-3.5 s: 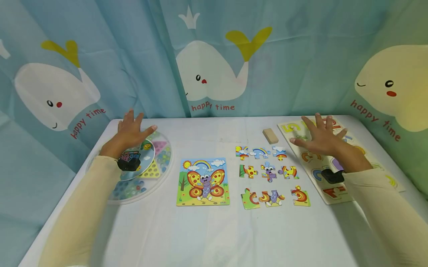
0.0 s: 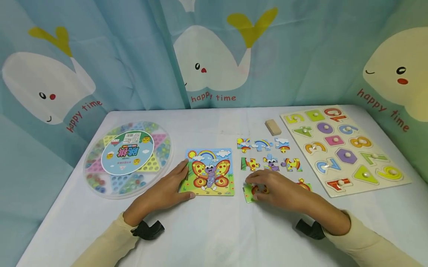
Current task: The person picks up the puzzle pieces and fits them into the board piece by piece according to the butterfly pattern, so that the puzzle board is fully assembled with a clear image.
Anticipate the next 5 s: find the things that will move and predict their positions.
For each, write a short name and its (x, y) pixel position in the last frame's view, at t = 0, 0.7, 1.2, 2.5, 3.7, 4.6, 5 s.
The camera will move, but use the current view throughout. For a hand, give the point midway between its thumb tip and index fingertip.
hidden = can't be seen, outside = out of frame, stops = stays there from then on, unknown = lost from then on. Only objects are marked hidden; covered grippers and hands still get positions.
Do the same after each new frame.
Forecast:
green corner puzzle piece with red arc: (251, 193) (251, 193) (253, 195) (246, 190) (216, 189) (197, 182) (196, 181)
right hand: (258, 190) (257, 192) (257, 185) (253, 184) (222, 183) (207, 175) (203, 173)

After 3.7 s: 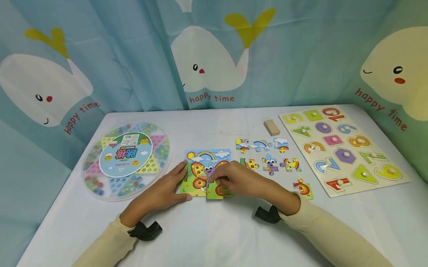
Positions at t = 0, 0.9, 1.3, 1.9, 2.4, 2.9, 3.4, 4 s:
green corner puzzle piece with red arc: (215, 191) (196, 183) (195, 183) (192, 184) stops
right hand: (221, 184) (206, 176) (202, 174) (200, 175) (198, 175) (199, 177) (203, 173) (215, 169)

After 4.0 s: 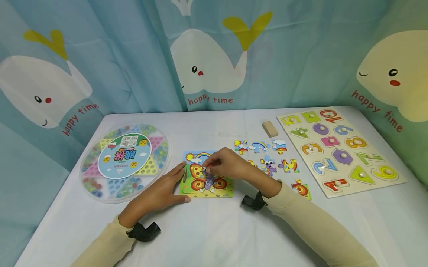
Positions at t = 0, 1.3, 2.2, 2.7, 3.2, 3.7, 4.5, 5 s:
right hand: (214, 170) (240, 173) (262, 173) (270, 176) (277, 180) (279, 186) (276, 190) (276, 191)

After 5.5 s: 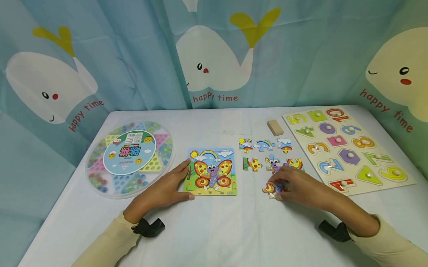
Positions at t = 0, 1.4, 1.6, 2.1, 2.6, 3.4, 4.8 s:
puzzle piece with purple butterfly body: (274, 190) (271, 190) (269, 190) (261, 191) (253, 192) (241, 189) (219, 182)
right hand: (281, 191) (279, 187) (277, 186) (269, 186) (261, 187) (251, 186) (228, 178)

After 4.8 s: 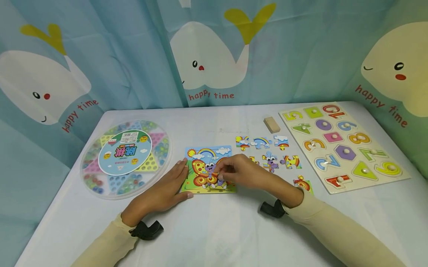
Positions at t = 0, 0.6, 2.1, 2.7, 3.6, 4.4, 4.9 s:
right hand: (225, 176) (219, 175) (214, 179) (213, 182) (216, 176) (245, 170) (269, 173)

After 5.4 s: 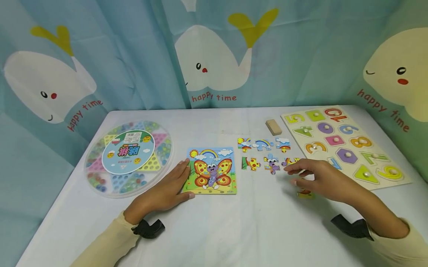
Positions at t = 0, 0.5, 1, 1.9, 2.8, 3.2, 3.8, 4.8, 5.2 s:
corner puzzle piece with orange wing: (305, 191) (305, 191) (305, 191) (303, 188) (308, 189) (309, 189) (288, 180) (258, 176) (254, 175)
right hand: (297, 178) (309, 180) (310, 183) (307, 186) (315, 183) (318, 183) (300, 170) (270, 168) (264, 168)

